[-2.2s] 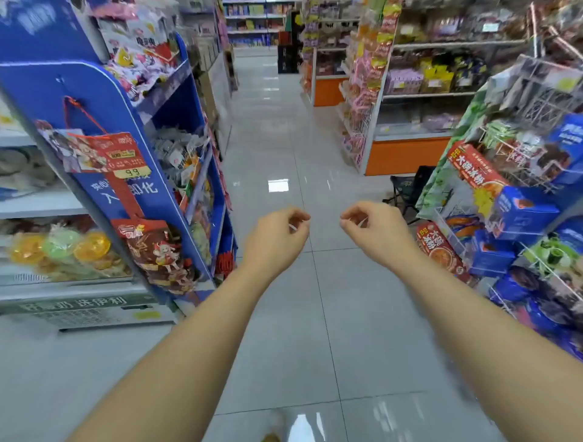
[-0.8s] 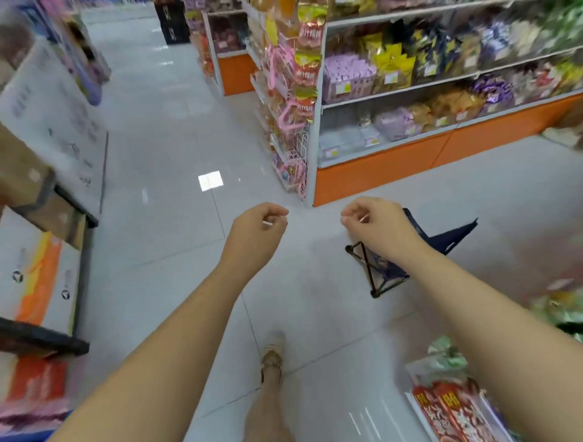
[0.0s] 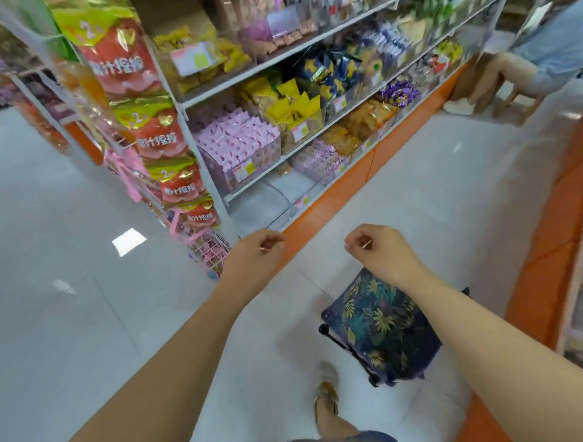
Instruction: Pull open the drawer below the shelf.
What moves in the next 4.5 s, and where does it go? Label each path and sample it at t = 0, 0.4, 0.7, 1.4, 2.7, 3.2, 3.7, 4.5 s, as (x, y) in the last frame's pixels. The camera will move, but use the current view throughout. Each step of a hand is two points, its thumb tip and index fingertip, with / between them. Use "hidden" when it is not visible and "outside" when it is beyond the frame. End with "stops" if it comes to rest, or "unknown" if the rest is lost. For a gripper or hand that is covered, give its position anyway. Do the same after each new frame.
orange drawer: (325, 207) (325, 207) (325, 207) (325, 207) (325, 207) (313, 216) (327, 219) (338, 231)
left hand: (281, 240)/(289, 237) (286, 150)/(291, 148) (285, 130)/(290, 130) (292, 137)/(294, 136) (303, 236)/(303, 233) (290, 237)/(286, 233) (296, 238)/(291, 234) (317, 262)/(316, 259)
right hand: (347, 244)/(345, 248) (332, 159)/(329, 159) (315, 130)/(312, 131) (311, 118)/(309, 123) (320, 215)/(320, 216) (305, 208)/(304, 208) (318, 220)/(317, 221) (334, 242)/(331, 240)

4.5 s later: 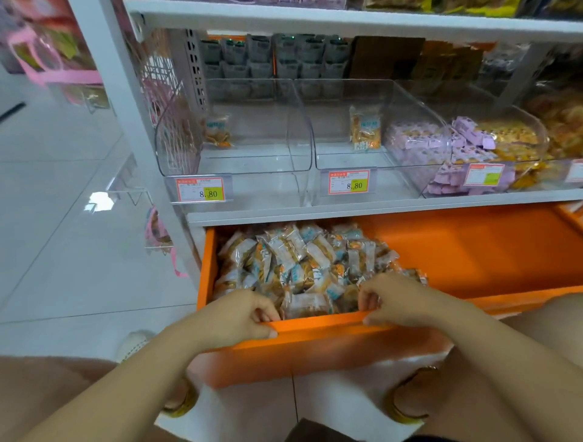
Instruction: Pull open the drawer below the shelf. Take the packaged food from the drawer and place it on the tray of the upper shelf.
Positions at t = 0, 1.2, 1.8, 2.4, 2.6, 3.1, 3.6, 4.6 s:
orange drawer: (392, 305) (359, 234) stops
clear snack packet with teal label: hidden (289, 259) (292, 272) (299, 263) (301, 233) (249, 94) (261, 128) (223, 103)
clear snack packet with teal label: hidden (317, 268) (324, 282) (339, 269) (353, 235) (299, 118) (296, 123) (257, 125)
clear snack packet with teal label: hidden hidden hidden (295, 237) (297, 203) (227, 80) (270, 165) hidden
clear snack packet with teal label: hidden hidden hidden hidden hidden (233, 130) (255, 185) hidden
left hand: (280, 333)/(284, 324) (297, 272)/(286, 246) (285, 274)/(286, 258) (287, 263)/(292, 245) (290, 240)/(296, 217) (239, 112)/(238, 95) (265, 136)/(266, 134) (200, 93)/(242, 98)
right hand: (358, 320)/(356, 309) (306, 279)/(315, 249) (316, 289)/(328, 267) (333, 284)/(337, 264) (342, 255)/(355, 237) (280, 137)/(301, 123) (287, 125)/(296, 104) (240, 134)/(235, 89)

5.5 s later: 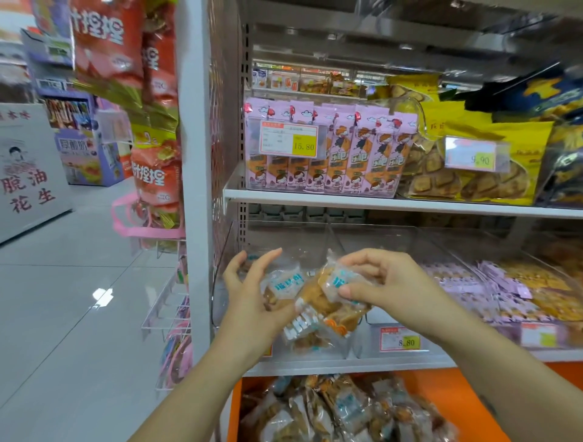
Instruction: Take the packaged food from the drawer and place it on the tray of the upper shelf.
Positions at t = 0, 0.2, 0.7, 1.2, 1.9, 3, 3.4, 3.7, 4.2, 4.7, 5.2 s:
clear snack packet with teal label: (285, 292) (277, 326) (298, 324) (295, 296) (249, 258) (257, 267) (259, 275) (261, 288) (259, 267) (266, 265) (246, 272)
clear snack packet with teal label: (333, 299) (326, 299) (318, 327) (308, 302) (296, 297) (276, 262) (293, 287) (276, 291) (268, 264) (270, 265) (248, 272)
left hand: (306, 303)/(288, 249) (298, 296)/(274, 236) (312, 324)/(311, 300) (293, 299)/(300, 287) (251, 273)/(250, 263) (272, 274)/(272, 257) (257, 271)/(258, 265) (292, 292)/(285, 271) (286, 280)/(263, 251) (235, 285)/(238, 276) (226, 291)/(233, 284)
right hand: (334, 290)/(334, 265) (336, 283)/(328, 261) (319, 309)/(319, 292) (306, 278)/(303, 275) (302, 320)/(304, 304) (299, 284)/(313, 241) (323, 308)/(296, 272) (304, 303)/(287, 260) (288, 298)/(296, 247) (278, 277)/(285, 252) (249, 277)/(265, 264)

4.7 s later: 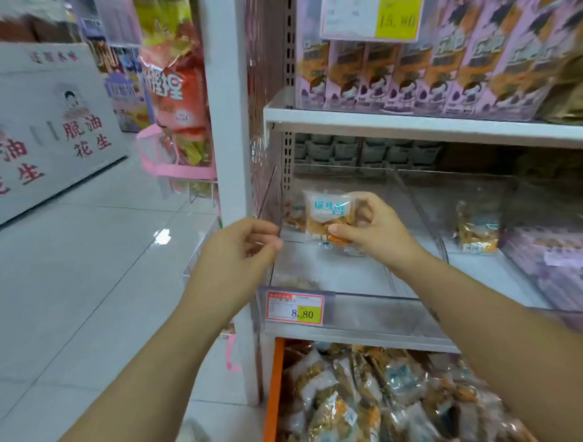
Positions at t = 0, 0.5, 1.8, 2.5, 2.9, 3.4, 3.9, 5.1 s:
clear snack packet with teal label: (325, 219) (291, 226) (289, 220) hidden hidden hidden hidden hidden
clear snack packet with teal label: (332, 219) (293, 226) (289, 222) hidden hidden hidden hidden hidden
clear snack packet with teal label: (360, 235) (360, 235) (362, 263) (299, 226) (317, 224) (295, 231) (298, 222) (298, 222)
clear snack packet with teal label: (296, 283) (296, 283) (296, 283) (296, 283) (296, 283) (296, 283) (293, 280) (300, 227)
left hand: (278, 241)/(282, 230) (266, 247)/(276, 239) (270, 248)/(277, 238) (305, 242)/(289, 222) (277, 244)/(281, 221) (268, 260)/(272, 253) (268, 261)/(274, 253) (302, 240)/(272, 203)
right hand: (330, 233)/(340, 203) (293, 230)/(311, 216) (349, 275)/(354, 252) (309, 223)/(314, 173) (327, 229)/(326, 206) (305, 239)/(307, 212) (293, 297)/(278, 285) (317, 231)/(311, 216)

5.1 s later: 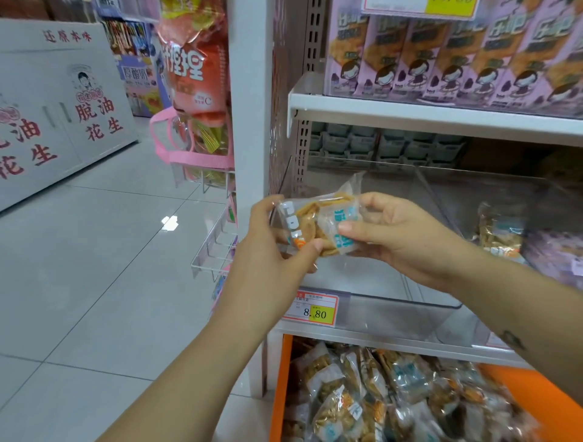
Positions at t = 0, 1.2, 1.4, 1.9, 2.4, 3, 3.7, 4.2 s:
clear snack packet with teal label: (319, 223) (306, 233) stops
clear snack packet with teal label: hidden (342, 420) (342, 420) (352, 411) (348, 417) (396, 394) (397, 205) (394, 212)
clear snack packet with teal label: hidden hidden outside outside outside (463, 433) (472, 227) (466, 204)
clear snack packet with teal label: hidden hidden hidden hidden hidden hidden (379, 272) (389, 282)
clear snack packet with teal label: hidden hidden hidden hidden hidden hidden (396, 268) (412, 254)
left hand: (323, 237)/(292, 197) (337, 292)/(339, 284) (374, 362)/(379, 356) (350, 413)/(335, 365) (346, 431)/(334, 419) (407, 408)/(386, 399) (406, 230)/(409, 236) (400, 220)/(393, 230)
right hand: (339, 229)/(331, 212) (344, 250)/(343, 230) (407, 334)/(396, 320) outside/(414, 418) outside/(420, 416) (463, 434)/(465, 386) (446, 229)/(445, 193) (449, 206)/(451, 175)

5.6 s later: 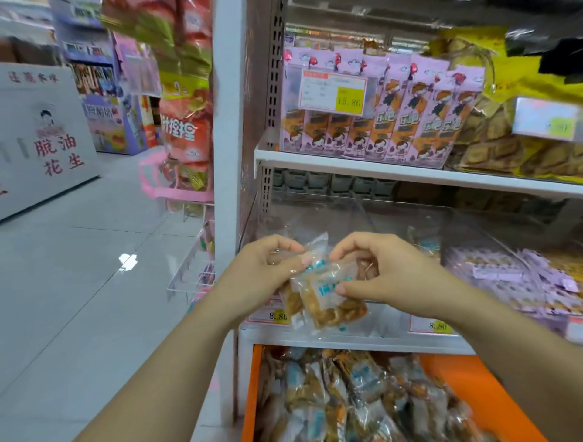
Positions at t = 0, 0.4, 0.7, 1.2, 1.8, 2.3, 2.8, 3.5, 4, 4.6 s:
clear snack packet with teal label: (305, 273) hidden hidden (296, 234) (263, 260) (268, 259) stops
clear snack packet with teal label: (330, 296) hidden hidden (301, 236) (263, 262) (269, 261) (267, 266) stops
clear snack packet with teal label: hidden hidden hidden (319, 288) (319, 288) (319, 288) (319, 288) (320, 258) (281, 236) (291, 232)
left hand: (314, 256)/(309, 254) (327, 270)/(321, 241) (315, 287)/(321, 243) (254, 255)/(257, 235) (253, 279)/(256, 273) (254, 280)/(258, 275) (254, 278)/(257, 274) (280, 274)/(288, 245) (282, 240)/(278, 235) (270, 249)/(266, 238)
right hand: (331, 287)/(329, 262) (323, 265)/(339, 241) (321, 266)/(330, 215) (312, 248)/(310, 224) (275, 271)/(274, 247) (279, 262)/(276, 247) (294, 257)/(299, 238) (317, 247)/(320, 240) (303, 228)/(292, 211) (307, 235)/(308, 211)

